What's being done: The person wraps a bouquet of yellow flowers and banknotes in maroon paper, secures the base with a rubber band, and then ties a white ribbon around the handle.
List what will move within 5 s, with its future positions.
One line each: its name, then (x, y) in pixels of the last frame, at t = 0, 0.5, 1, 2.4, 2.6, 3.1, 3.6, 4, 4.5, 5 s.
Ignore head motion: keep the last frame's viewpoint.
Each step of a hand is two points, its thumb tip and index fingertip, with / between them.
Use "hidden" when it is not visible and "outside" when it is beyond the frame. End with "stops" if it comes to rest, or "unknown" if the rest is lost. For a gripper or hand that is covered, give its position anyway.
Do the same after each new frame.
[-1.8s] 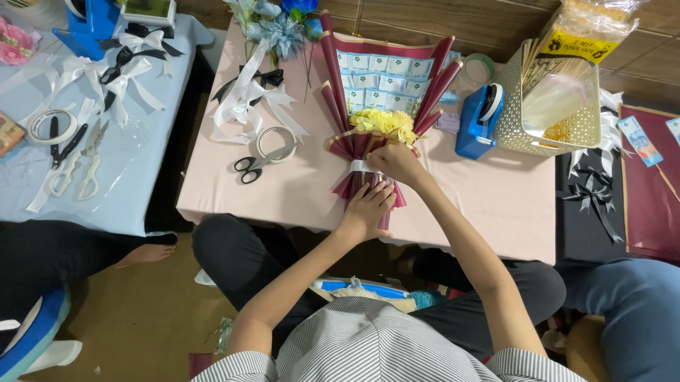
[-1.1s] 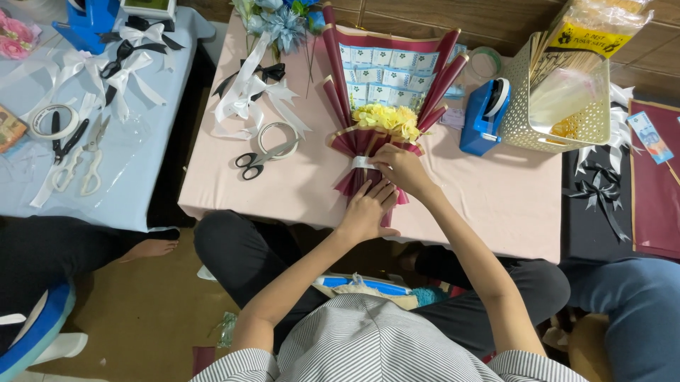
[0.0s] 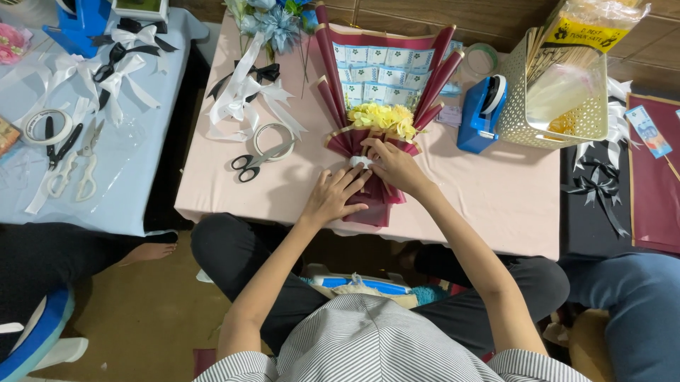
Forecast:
right hand: (370, 168)/(365, 148) (368, 168)/(366, 150) (368, 168)/(364, 146) (496, 145)/(492, 137) (405, 169)/(396, 163) (388, 165)/(384, 160) (381, 172)/(384, 163) (387, 167)/(384, 161) stops

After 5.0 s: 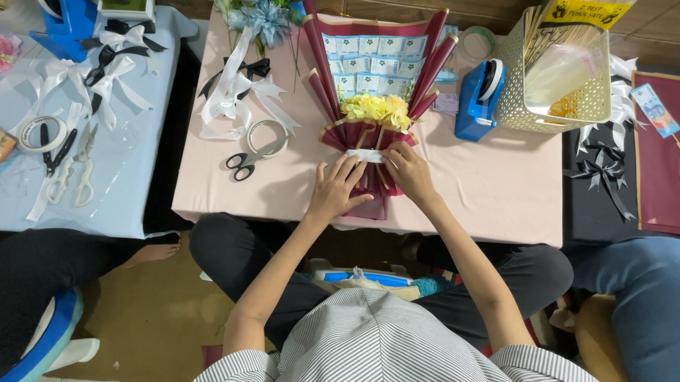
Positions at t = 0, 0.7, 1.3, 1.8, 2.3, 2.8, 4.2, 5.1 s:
left hand: (374, 200)/(366, 163) (376, 195)/(363, 159) (375, 192)/(361, 158) stops
right hand: (384, 157)/(381, 153) (389, 155)/(382, 153) (396, 161)/(385, 156) (400, 161)/(387, 154) (397, 153)/(392, 149) (388, 152)/(389, 151) (388, 150)/(388, 148) (444, 140)/(440, 142)

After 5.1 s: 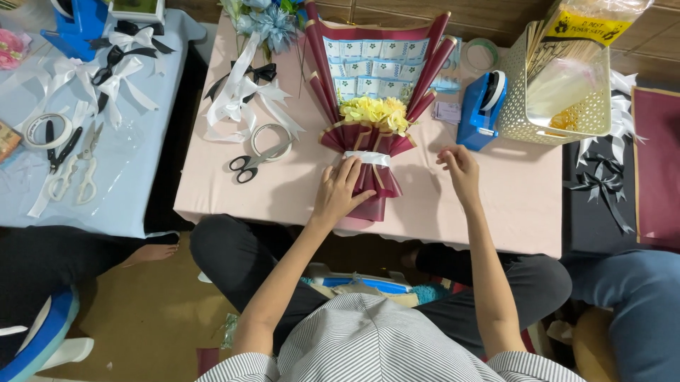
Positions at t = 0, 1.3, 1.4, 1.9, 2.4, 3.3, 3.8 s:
white ribbon band: (367, 157) (368, 158) (368, 158) (368, 158) (369, 159) (349, 156) (346, 155)
right hand: (446, 150)/(442, 152) (488, 119)/(490, 124) (488, 124)/(490, 130) (483, 136)/(481, 142) (482, 145)/(487, 144) (364, 155)/(341, 135) (353, 146)/(332, 128)

